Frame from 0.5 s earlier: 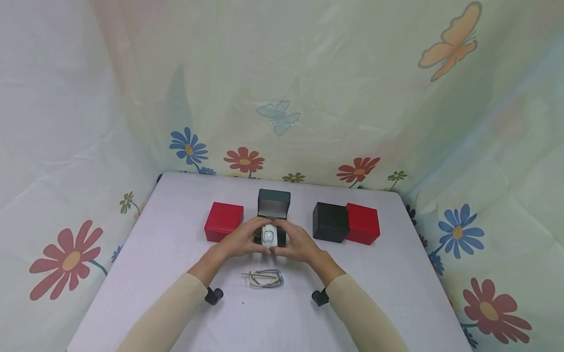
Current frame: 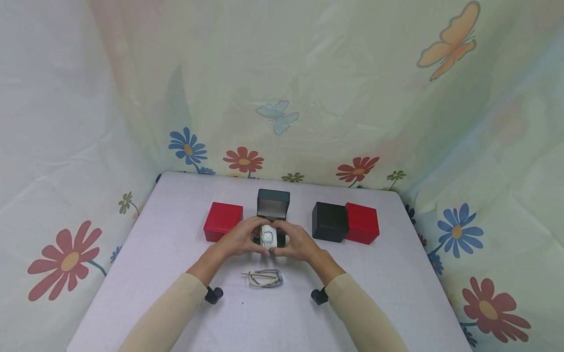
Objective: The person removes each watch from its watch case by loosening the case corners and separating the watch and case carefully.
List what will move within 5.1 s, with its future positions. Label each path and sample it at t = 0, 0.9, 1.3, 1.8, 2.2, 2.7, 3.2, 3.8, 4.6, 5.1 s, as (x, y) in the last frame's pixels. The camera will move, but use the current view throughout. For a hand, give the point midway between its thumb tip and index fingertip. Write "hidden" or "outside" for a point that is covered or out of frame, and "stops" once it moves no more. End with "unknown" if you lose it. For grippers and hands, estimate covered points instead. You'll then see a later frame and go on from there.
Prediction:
white wristwatch: (268, 237) (271, 227) (270, 227) (265, 226) (262, 230) (263, 246) (259, 265) stops
left hand: (283, 239) (283, 228) (282, 227) (281, 223) (281, 226) (277, 246) (279, 264) (281, 263) (285, 229) (285, 230)
right hand: (282, 238) (286, 231) stops

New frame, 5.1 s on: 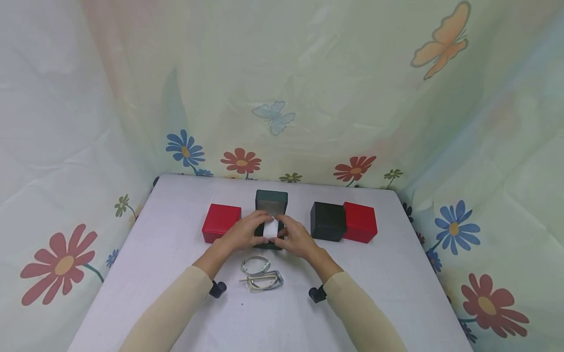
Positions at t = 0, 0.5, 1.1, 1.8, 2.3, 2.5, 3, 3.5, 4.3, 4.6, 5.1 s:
left hand: (283, 230) (281, 229) (282, 230) (281, 231) (281, 231) (281, 231) (282, 231) (281, 227) (270, 194) (273, 196) (275, 200)
right hand: (286, 228) (284, 227) (284, 228) (283, 230) (283, 230) (283, 230) (284, 232) (288, 225) (299, 194) (294, 194) (291, 196)

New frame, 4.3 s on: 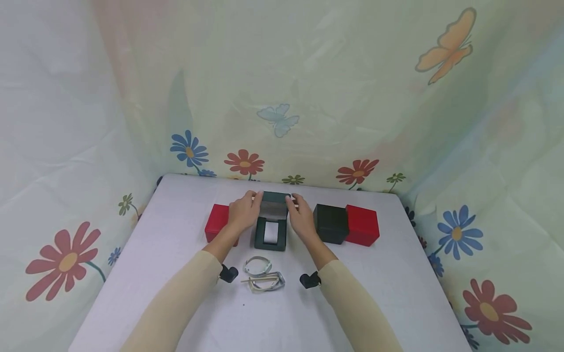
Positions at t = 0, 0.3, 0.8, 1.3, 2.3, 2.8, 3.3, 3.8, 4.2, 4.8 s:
left hand: (273, 195) (276, 197) (277, 202) (278, 202) (278, 205) stops
right hand: (302, 196) (297, 195) (294, 198) (293, 199) (292, 202) (293, 202) (293, 203) (292, 205) stops

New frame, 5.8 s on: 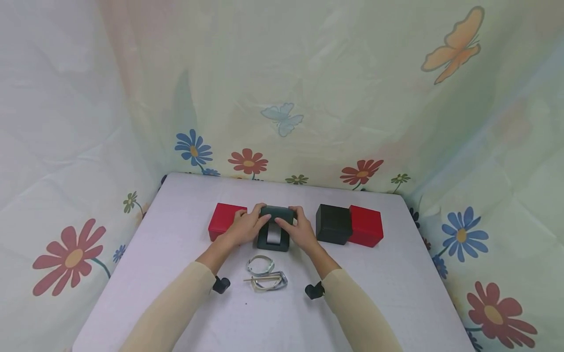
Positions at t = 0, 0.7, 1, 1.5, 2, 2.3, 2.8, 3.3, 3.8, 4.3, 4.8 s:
dark green watch case: (276, 225) (276, 226) (276, 227) (276, 227) (276, 227) (277, 227) (276, 227) (276, 227) (277, 222) (296, 218) (318, 216)
black watch case: (334, 224) (334, 224) (334, 224) (334, 224) (334, 224) (334, 224) (334, 224) (334, 224) (334, 224) (334, 224) (348, 224)
left hand: (280, 211) (279, 217) (280, 221) (280, 224) (280, 226) (279, 228) (280, 232) (279, 231) (273, 232) stops
right hand: (295, 212) (294, 217) (294, 221) (294, 224) (294, 226) (294, 227) (295, 227) (287, 229) (272, 227) (292, 219) (315, 218)

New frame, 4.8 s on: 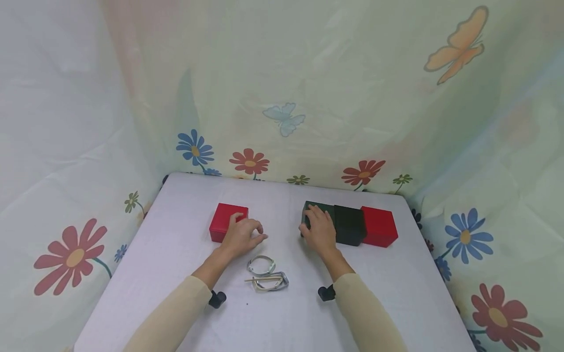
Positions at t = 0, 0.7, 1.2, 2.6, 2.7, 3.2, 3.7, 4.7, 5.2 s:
dark green watch case: (319, 217) (330, 217) stops
red watch case: (225, 221) (225, 221) (232, 220) (240, 222) (244, 222) (257, 223) (267, 226) stops
red watch case: (380, 227) (391, 228) stops
left hand: (277, 236) (276, 231) (259, 219) (247, 217) (250, 217) (266, 222) (274, 229) stops
right hand: (317, 219) (325, 217) (299, 221) (256, 227) (258, 227) (270, 228) (280, 232) stops

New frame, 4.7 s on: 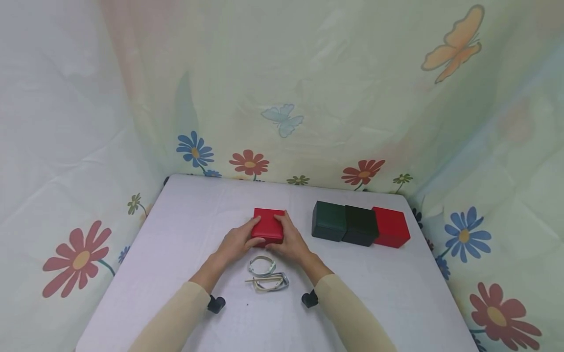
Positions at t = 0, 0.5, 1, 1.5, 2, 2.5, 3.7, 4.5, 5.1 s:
left hand: (274, 229) (274, 228) (275, 225) (275, 222) (275, 218) (275, 214) (275, 206) (275, 198) (275, 193)

